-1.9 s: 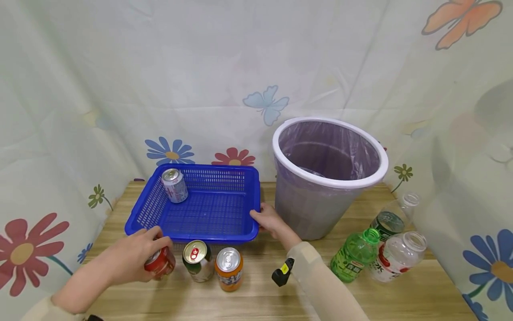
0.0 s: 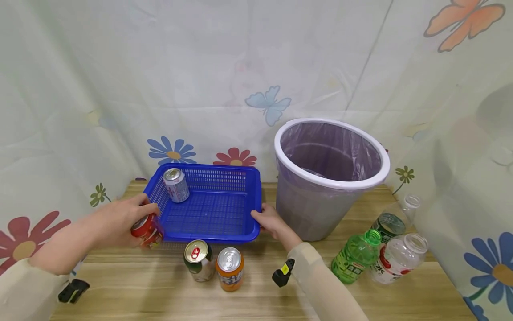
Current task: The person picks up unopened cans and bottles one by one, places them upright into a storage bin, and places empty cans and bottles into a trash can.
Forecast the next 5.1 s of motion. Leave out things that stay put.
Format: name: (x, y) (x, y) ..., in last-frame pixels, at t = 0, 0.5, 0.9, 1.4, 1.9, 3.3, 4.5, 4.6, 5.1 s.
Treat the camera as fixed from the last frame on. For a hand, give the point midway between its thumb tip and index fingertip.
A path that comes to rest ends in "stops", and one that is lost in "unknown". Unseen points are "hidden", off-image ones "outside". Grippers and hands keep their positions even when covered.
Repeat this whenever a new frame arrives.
red cola can: (147, 231) (148, 219) (150, 215) (153, 211) (158, 207) (164, 202) (170, 204) stops
left hand: (159, 227) (159, 217) (160, 211) (164, 205) (168, 203) (175, 194) (181, 200) stops

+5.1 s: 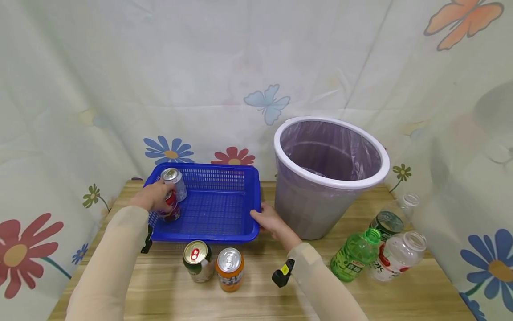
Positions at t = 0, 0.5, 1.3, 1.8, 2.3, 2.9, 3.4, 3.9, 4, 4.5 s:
left hand: (180, 199) (180, 198) (179, 196) (179, 194) (179, 194) (180, 193) (181, 192) (187, 198) (189, 200) (200, 214)

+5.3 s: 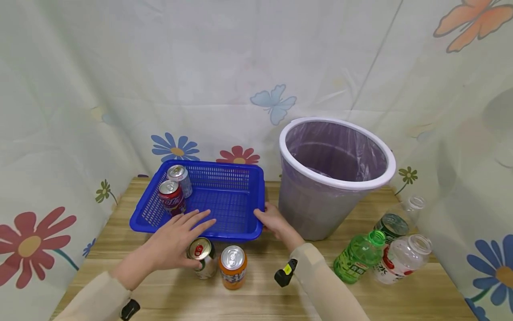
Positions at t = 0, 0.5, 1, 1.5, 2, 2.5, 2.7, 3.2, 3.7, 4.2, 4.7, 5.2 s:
left hand: (215, 240) (216, 250) (215, 254) (214, 257) (210, 260) (211, 261) (212, 262) (213, 262) (212, 263) stops

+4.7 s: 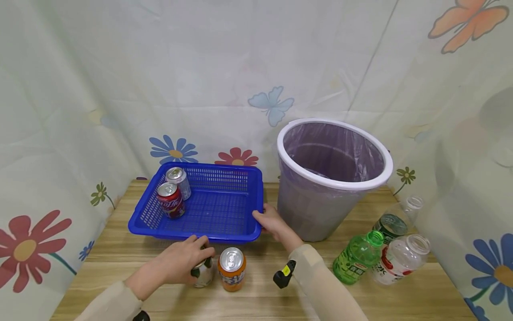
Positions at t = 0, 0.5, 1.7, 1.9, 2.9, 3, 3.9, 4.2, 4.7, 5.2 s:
green and white can with gold top: (202, 268) (200, 270) (185, 265) (181, 262) (164, 248) (162, 246) (155, 232) (153, 227) (157, 220) (158, 216)
left hand: (211, 265) (209, 267) (193, 261) (190, 260) (173, 245) (171, 244) (166, 229) (164, 224) (167, 218) (167, 212)

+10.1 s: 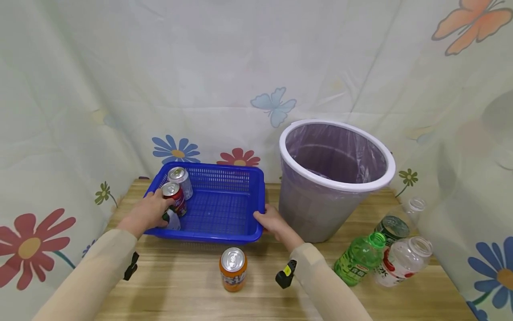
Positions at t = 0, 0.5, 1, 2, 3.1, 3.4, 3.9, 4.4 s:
left hand: (179, 212) (178, 212) (177, 211) (174, 215) (205, 235) (216, 244) (232, 252) (244, 262)

